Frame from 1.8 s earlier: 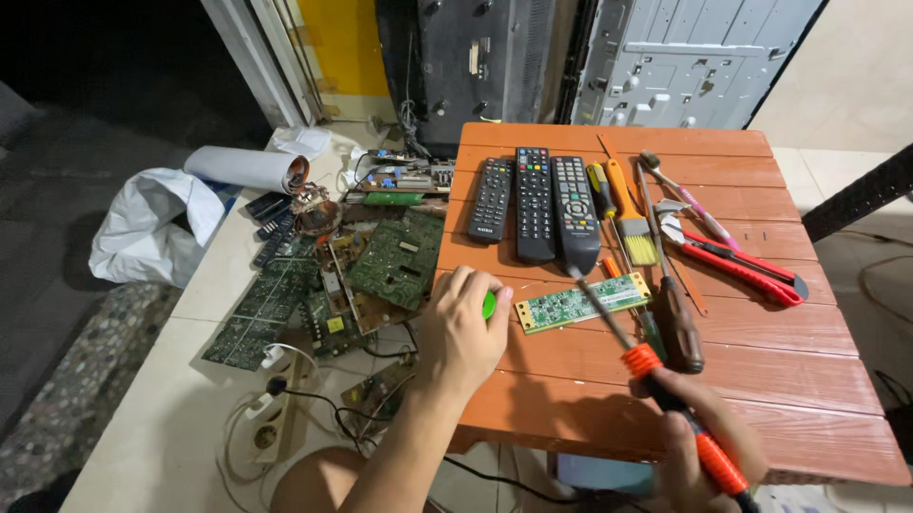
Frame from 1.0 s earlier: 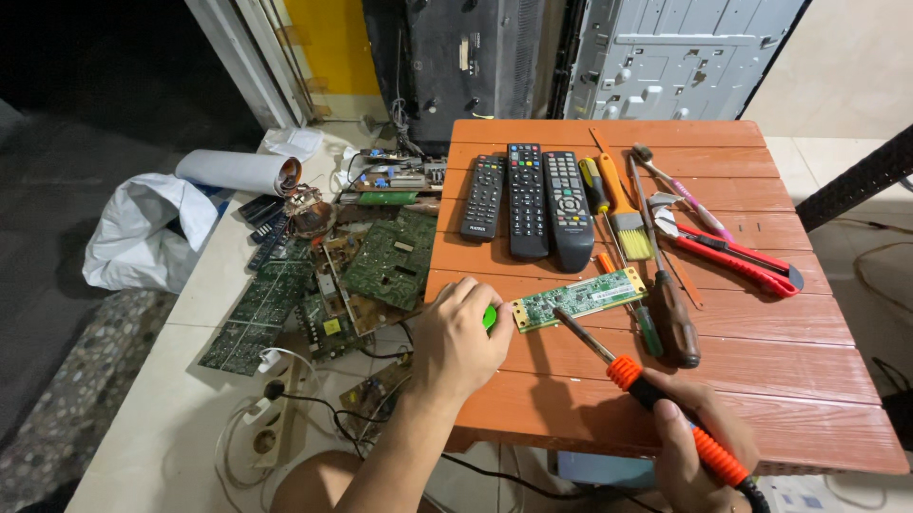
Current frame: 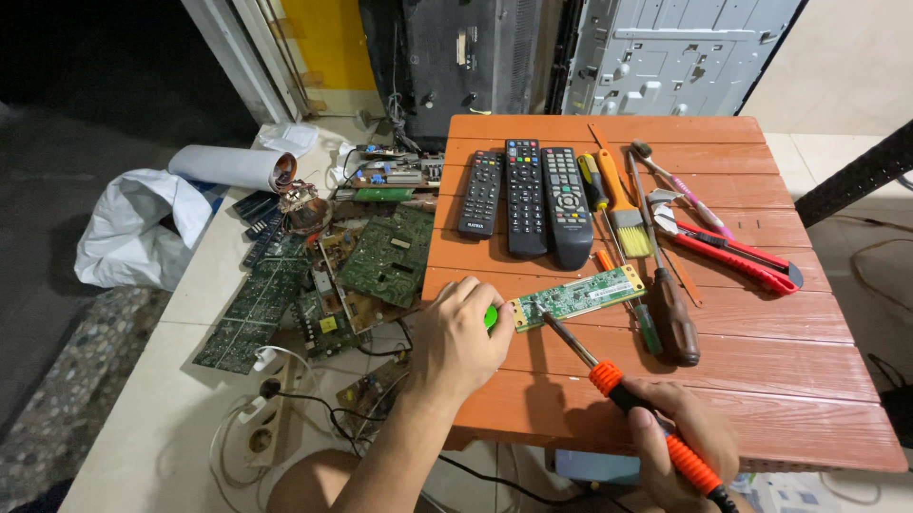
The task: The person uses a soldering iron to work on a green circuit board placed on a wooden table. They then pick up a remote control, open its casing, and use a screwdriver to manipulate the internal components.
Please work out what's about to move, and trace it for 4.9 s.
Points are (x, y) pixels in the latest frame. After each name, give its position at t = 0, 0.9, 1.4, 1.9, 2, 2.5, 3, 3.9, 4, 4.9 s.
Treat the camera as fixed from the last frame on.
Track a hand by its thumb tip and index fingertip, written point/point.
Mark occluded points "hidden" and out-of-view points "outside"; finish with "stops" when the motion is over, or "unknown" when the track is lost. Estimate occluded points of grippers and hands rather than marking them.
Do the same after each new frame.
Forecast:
orange and black soldering iron: (606, 378) (583, 387) (586, 385) (594, 384) (591, 384) (592, 384) (588, 384) (584, 390) (583, 391) (594, 387)
left hand: (504, 303)/(493, 314) (509, 305)/(496, 317) (507, 304)/(496, 317) (509, 306)/(500, 317) (510, 306)/(499, 317) (515, 308)/(506, 314) (517, 304)/(509, 312) (512, 303)/(501, 310) (512, 306)/(504, 313) (514, 306)/(514, 307)
right hand: (642, 411)/(634, 384) (607, 415)/(598, 399) (617, 420)/(606, 389) (632, 418)/(618, 390) (629, 419)/(619, 390) (633, 417)/(617, 388) (630, 420)/(614, 393) (606, 418)/(594, 397) (601, 417)/(593, 399) (630, 419)/(617, 388)

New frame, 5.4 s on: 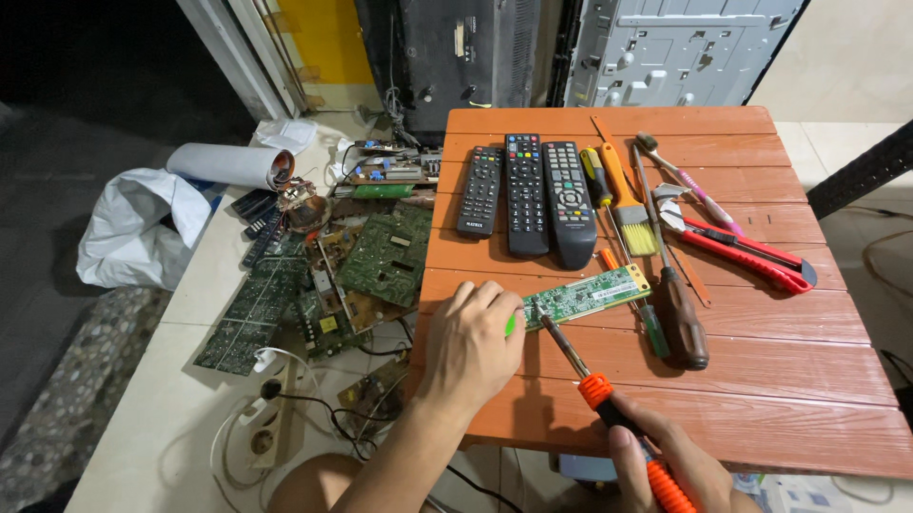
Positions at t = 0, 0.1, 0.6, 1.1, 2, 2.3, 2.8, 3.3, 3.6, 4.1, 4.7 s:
right hand: (639, 424)/(626, 391) (638, 426)/(625, 392) (626, 427)/(615, 400) (612, 435)/(606, 401) (620, 435)/(612, 397) stops

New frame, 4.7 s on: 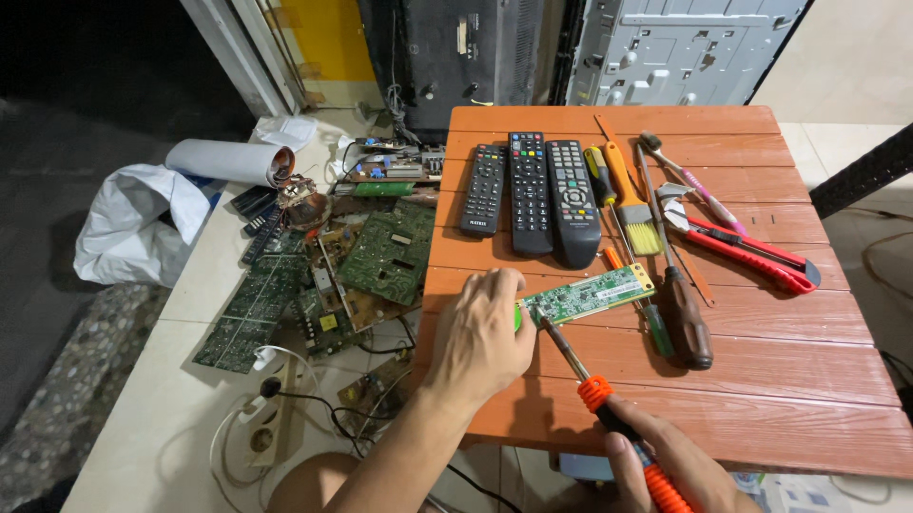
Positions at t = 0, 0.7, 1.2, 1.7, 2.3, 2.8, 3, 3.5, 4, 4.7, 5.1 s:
left hand: (519, 307)/(520, 297) (518, 299)/(527, 293) (521, 303)/(532, 294) (533, 321)/(522, 295) stops

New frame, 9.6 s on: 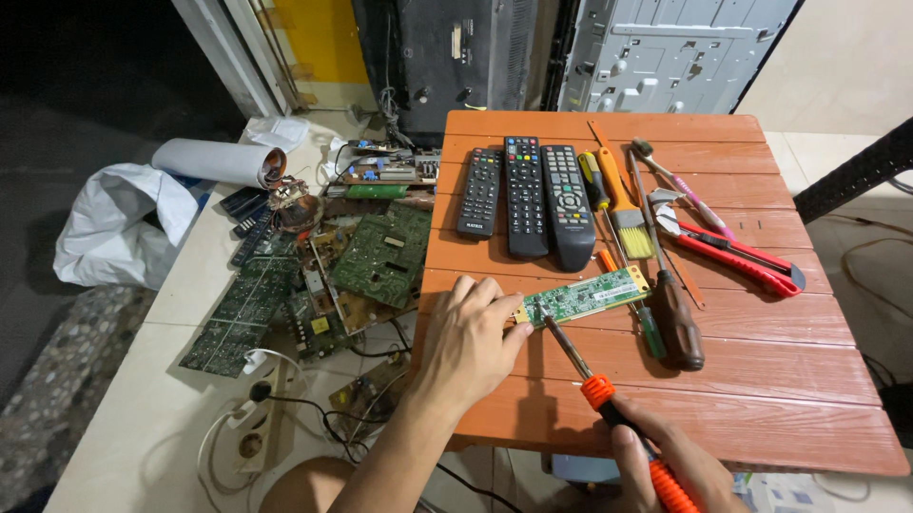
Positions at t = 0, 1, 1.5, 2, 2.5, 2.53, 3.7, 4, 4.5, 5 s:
orange and black soldering iron: (598, 390) (608, 387) (609, 389) (592, 393) (583, 399) (582, 399) (593, 392) stops
right hand: (633, 425)/(621, 395) (648, 418)/(633, 392) (651, 426)/(632, 396) (628, 433)/(614, 396) (606, 431)/(599, 405) (606, 431)/(599, 404) (628, 428)/(612, 397) stops

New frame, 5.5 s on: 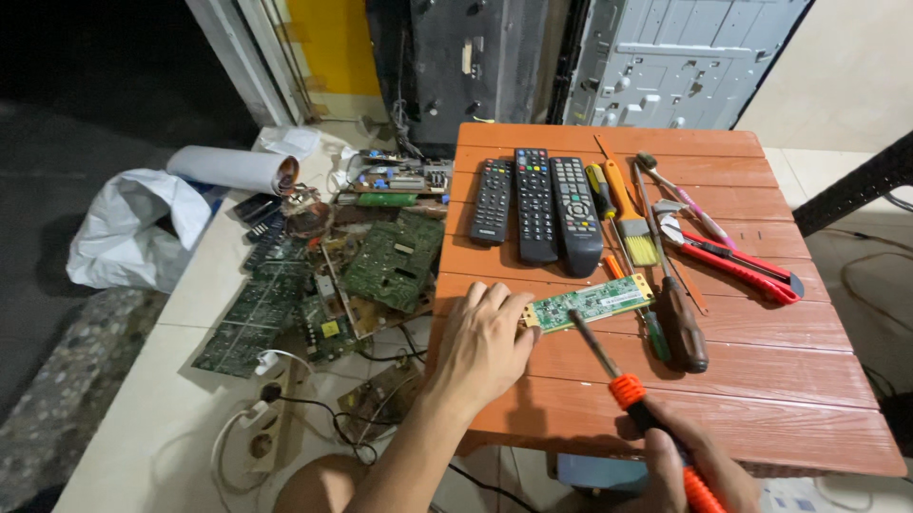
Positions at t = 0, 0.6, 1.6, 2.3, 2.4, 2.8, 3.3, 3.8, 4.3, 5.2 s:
orange and black soldering iron: (628, 392) (558, 255) (663, 365) (662, 387) (659, 387) (661, 388) (660, 386) (661, 386) (667, 384) (602, 313)
small green solder spool: hidden (412, 462) (518, 331) (524, 337) (524, 337) (525, 338) (524, 337) (525, 337) (525, 337) (382, 426)
narrow green circuit board with gold ends: (588, 304) (716, 343) (588, 317) (590, 321) (590, 320) (591, 320) (592, 319) (592, 318) (592, 318) (609, 324)
left hand: (532, 328)/(529, 298) (399, 463)/(394, 437) (542, 340)/(524, 317) (555, 353)/(533, 325) (554, 352)/(533, 322) (553, 351)/(534, 324) (552, 350)/(533, 324) (552, 349)/(533, 324) (553, 351)/(533, 324) (406, 440)/(415, 408)
right hand: (665, 428)/(651, 393) (556, 306)/(566, 269) (698, 401)/(688, 363) (727, 401)/(688, 389) (724, 397)/(685, 386) (719, 398)/(688, 383) (720, 397)/(687, 383) (722, 394)/(686, 385) (727, 398)/(694, 383) (625, 370)/(626, 323)

